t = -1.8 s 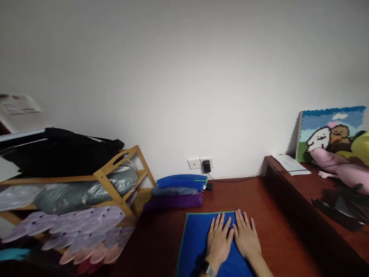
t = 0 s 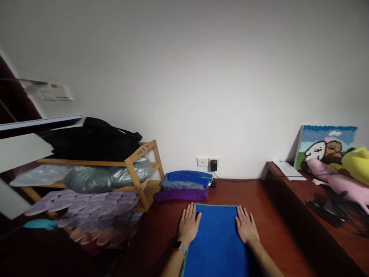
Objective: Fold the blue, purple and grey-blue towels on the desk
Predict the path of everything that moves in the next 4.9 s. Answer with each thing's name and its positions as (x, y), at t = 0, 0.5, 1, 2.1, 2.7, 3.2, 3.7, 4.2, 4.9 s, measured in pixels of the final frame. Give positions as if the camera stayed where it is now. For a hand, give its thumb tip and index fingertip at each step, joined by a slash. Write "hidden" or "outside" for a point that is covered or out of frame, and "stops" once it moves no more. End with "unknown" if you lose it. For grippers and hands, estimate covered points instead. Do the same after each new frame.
left hand: (202, 214)/(198, 203) (228, 217)/(225, 206) (211, 221)/(208, 208) (212, 249)/(207, 230) (202, 272)/(194, 250) (195, 273)/(188, 251) outside/(236, 272) outside outside/(202, 266)
right hand: (236, 217)/(238, 207) (236, 218)/(238, 207) (238, 219)/(240, 209) (244, 262)/(247, 243) (245, 263)/(248, 244) outside/(253, 273) outside/(252, 273) outside/(254, 274) outside/(248, 276)

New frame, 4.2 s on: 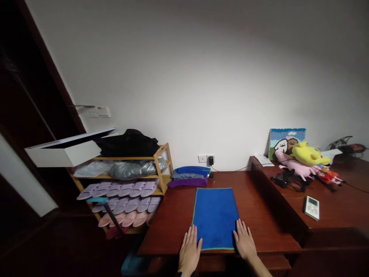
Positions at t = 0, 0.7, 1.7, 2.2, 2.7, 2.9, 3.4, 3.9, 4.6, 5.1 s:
left hand: (201, 239)/(197, 226) (206, 230)/(204, 218) (201, 228)/(196, 217) (223, 213)/(220, 204) (203, 212)/(197, 205) (202, 213)/(196, 205) (228, 203)/(227, 195) (205, 202)/(200, 194) (221, 196)/(219, 188) (206, 192)/(202, 187)
right hand: (234, 232)/(237, 221) (232, 235)/(233, 224) (230, 215)/(233, 207) (230, 215)/(233, 207) (229, 207)/(231, 200) (227, 202)/(229, 196) (227, 204)/(228, 197) (227, 199)/(229, 193) (226, 195)/(228, 190) (225, 195)/(228, 190)

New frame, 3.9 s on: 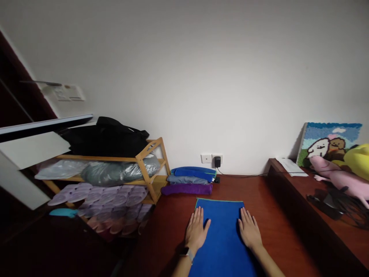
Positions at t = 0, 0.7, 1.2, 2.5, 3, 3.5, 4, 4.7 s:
blue towel with green trim: (221, 237) (221, 237) (221, 237) (221, 237) (221, 237) (221, 237) (220, 240) (217, 247)
left hand: (208, 220)/(202, 207) (231, 215)/(228, 202) (210, 205)/(206, 196) (205, 217)/(200, 206) (206, 215)/(201, 204) (221, 242)/(216, 225) (200, 245)/(195, 228) (219, 260)/(214, 239)
right hand: (238, 218)/(241, 208) (237, 212)/(239, 202) (236, 211)/(239, 202) (236, 211)/(239, 202) (240, 234)/(243, 222) (240, 234)/(243, 221) (240, 254)/(238, 235) (240, 253)/(237, 238)

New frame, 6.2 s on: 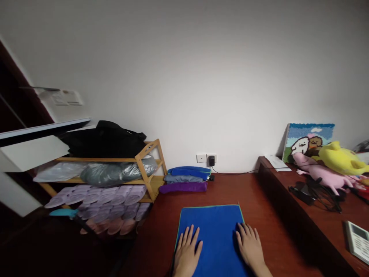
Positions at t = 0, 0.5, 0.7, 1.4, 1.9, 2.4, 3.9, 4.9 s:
left hand: (202, 241)/(200, 226) (218, 226)/(216, 213) (231, 219)/(230, 208) (194, 211)/(192, 202) (215, 226)/(213, 213) (192, 229)/(190, 217) (234, 265)/(231, 243) (217, 245)/(214, 227)
right hand: (236, 232)/(237, 221) (234, 216)/(236, 206) (234, 217)/(235, 207) (233, 216)/(236, 206) (234, 217)/(236, 207) (236, 221)/(238, 210) (245, 269)/(246, 249) (234, 229)/(237, 216)

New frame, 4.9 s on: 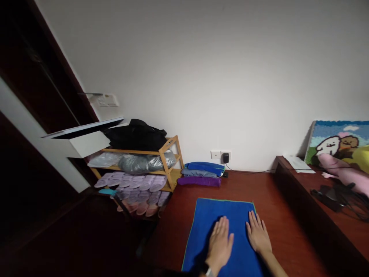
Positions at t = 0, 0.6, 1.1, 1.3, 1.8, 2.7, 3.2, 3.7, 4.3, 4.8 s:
blue towel with green trim: (226, 233) (226, 233) (226, 233) (226, 233) (226, 233) (225, 224) (232, 227) (246, 224) (257, 225) (258, 225)
left hand: (229, 235)/(227, 219) (205, 217)/(201, 206) (235, 215)/(234, 202) (247, 213)/(245, 201) (207, 203)/(204, 194) (195, 209)/(195, 200) (178, 216)/(176, 207) (177, 213)/(176, 206) (177, 213)/(176, 206) (224, 230)/(230, 221)
right hand: (247, 224)/(250, 213) (247, 224)/(250, 213) (247, 210)/(249, 201) (248, 212)/(249, 203) (247, 211)/(250, 202) (247, 202)/(247, 194) (230, 238)/(235, 224) (249, 224)/(254, 214) (256, 233)/(260, 220) (265, 215)/(270, 208)

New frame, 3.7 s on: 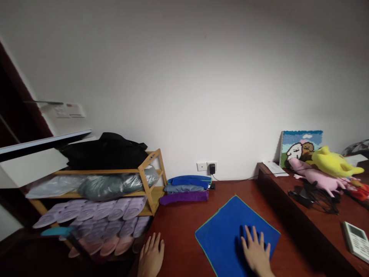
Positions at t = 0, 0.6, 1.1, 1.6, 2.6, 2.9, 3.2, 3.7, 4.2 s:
blue towel with green trim: (238, 238) (248, 236) (249, 237) (239, 234) (233, 238) stops
left hand: (161, 241)/(159, 232) (162, 241)/(160, 232) (217, 250)/(222, 238) (235, 261)/(238, 245) (251, 211)/(247, 203) (226, 207)/(222, 198) (223, 205)/(219, 197) (233, 227)/(227, 216) (238, 241)/(235, 226)
right hand: (241, 236)/(245, 225) (249, 245)/(251, 230) (255, 224)/(258, 216) (244, 212)/(244, 203) (248, 210)/(248, 202) stops

